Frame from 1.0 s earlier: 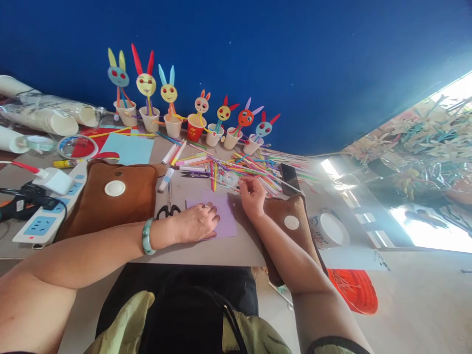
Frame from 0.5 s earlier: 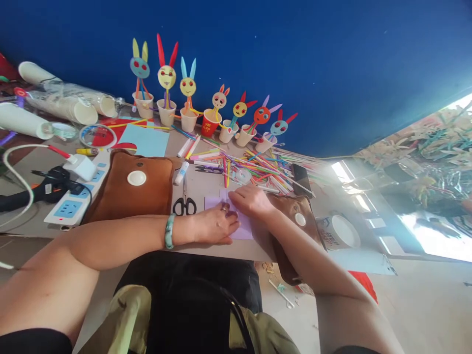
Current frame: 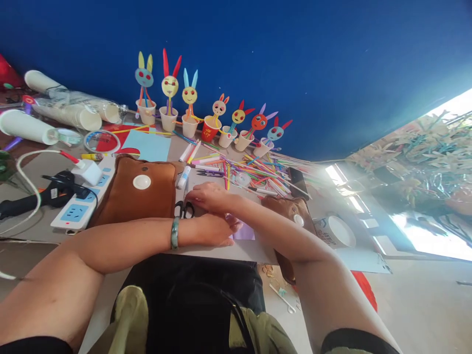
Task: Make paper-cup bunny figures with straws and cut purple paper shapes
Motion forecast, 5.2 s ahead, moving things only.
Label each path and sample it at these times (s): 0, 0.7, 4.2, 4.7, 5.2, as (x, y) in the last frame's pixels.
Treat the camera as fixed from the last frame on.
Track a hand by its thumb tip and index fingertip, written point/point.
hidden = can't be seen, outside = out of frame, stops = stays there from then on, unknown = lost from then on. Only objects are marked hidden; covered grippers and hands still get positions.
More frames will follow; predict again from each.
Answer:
white paper cup: hidden hidden hidden (100, 115) (116, 120)
purple paper sheet: (237, 226) (231, 213) hidden hidden (236, 216)
right hand: (192, 200)/(188, 201) (241, 167)/(237, 166) (83, 114)/(86, 110) (92, 118)/(97, 112) (126, 121)/(129, 116)

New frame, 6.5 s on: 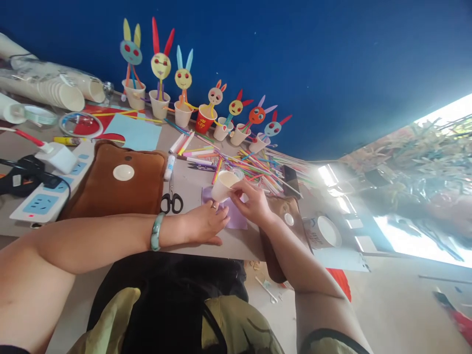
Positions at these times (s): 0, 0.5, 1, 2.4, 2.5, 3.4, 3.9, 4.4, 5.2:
white paper cup: (225, 185) (232, 180) (257, 173) (250, 180) (246, 181) (250, 178) (233, 188) (226, 194) (252, 178)
purple paper sheet: (228, 210) (228, 210) (230, 207) (227, 208) (226, 208) (218, 205) (221, 208) (226, 213) (228, 207)
left hand: (220, 242)/(228, 218) (217, 222)/(218, 222) (219, 223)/(226, 222) (221, 246)/(224, 222) (221, 248)/(227, 220) (222, 241)/(218, 219) (225, 250)/(226, 226) (226, 250)/(219, 232) (222, 250)/(217, 233)
right hand: (232, 193)/(231, 193) (239, 187)/(240, 187) (260, 186)/(263, 183) (249, 186)/(254, 178) (246, 188)/(253, 179) (247, 184)/(263, 174) (228, 198)/(245, 175) (222, 206)/(231, 179) (248, 185)/(263, 168)

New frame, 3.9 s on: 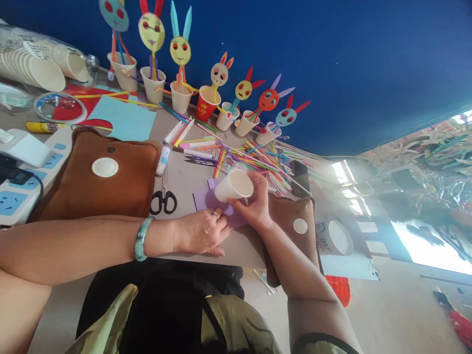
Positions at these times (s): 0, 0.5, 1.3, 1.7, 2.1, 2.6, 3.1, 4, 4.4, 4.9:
white paper cup: (234, 187) (226, 193) (257, 176) (257, 176) (256, 176) (254, 177) (241, 184) (228, 189) stops
purple paper sheet: (220, 206) (225, 213) (228, 207) (228, 207) (228, 207) (228, 207) (232, 209) (233, 218) stops
left hand: (222, 254)/(224, 228) (222, 255)/(217, 234) (219, 254)/(214, 234) (219, 254)/(215, 234) (220, 253)/(215, 235) (220, 251)/(216, 234) (221, 249)/(216, 232) (220, 246)/(221, 225) stops
right hand: (228, 199)/(249, 173) (221, 206)/(232, 176) (251, 184)/(271, 165) (251, 184)/(273, 164) (250, 184)/(270, 165) (248, 185)/(267, 166) (234, 194)/(252, 171) (223, 201)/(234, 175) stops

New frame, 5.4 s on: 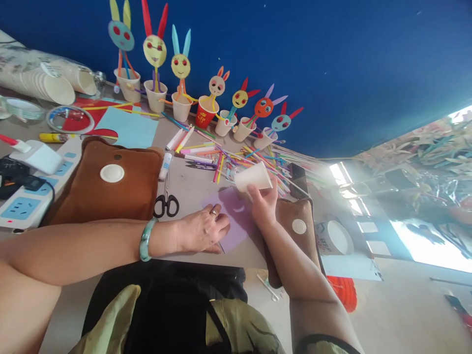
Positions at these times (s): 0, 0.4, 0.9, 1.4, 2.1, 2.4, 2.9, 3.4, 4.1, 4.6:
white paper cup: (253, 179) (242, 184) (233, 188) (251, 179) (253, 179) (240, 184) (231, 189) (226, 192) stops
left hand: (220, 251)/(223, 226) (221, 248)/(220, 221) (222, 246)/(221, 219) (222, 245)/(220, 220) (225, 257)/(217, 222) (221, 256)/(223, 218) (221, 258)/(219, 228) (221, 261)/(215, 230) stops
right hand: (248, 184)/(262, 168) (237, 193)/(249, 171) (226, 199)/(239, 175) (245, 187)/(260, 170) (247, 185)/(260, 169) (236, 194)/(249, 169) (227, 198)/(236, 176) (220, 204)/(231, 178) (218, 204)/(227, 175) (218, 205)/(226, 176)

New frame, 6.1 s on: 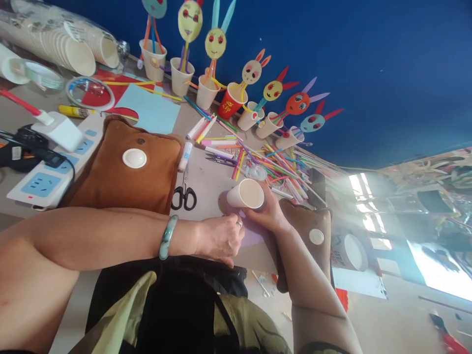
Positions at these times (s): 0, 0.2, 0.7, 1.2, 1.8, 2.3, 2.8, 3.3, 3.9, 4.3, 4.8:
left hand: (233, 267)/(232, 235) (233, 266)/(232, 234) (239, 261)/(232, 239) (252, 240)/(272, 233) (254, 246)/(265, 240) (253, 241)/(253, 239) (250, 243)/(248, 241) (248, 242)/(246, 242) (250, 243)/(247, 241) (252, 245)/(256, 240) (237, 204)/(241, 204)

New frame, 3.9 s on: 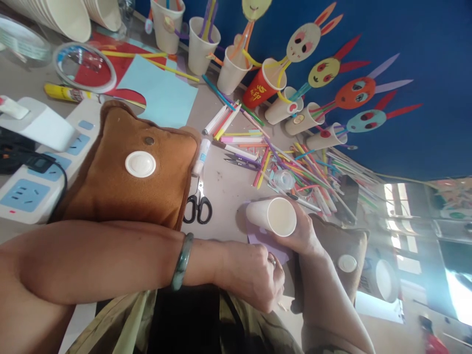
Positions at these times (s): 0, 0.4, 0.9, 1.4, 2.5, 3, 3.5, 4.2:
left hand: (274, 275)/(268, 267) (278, 281)/(280, 270) (261, 225)/(264, 223) (253, 221)/(247, 222) (256, 233)/(251, 221) stops
right hand: (261, 227)/(270, 201) (262, 227)/(271, 200) (261, 226)/(268, 199) (266, 228)/(268, 202) (274, 246)/(294, 182) (313, 204)/(307, 185) (326, 189)/(318, 187) (322, 190)/(315, 188)

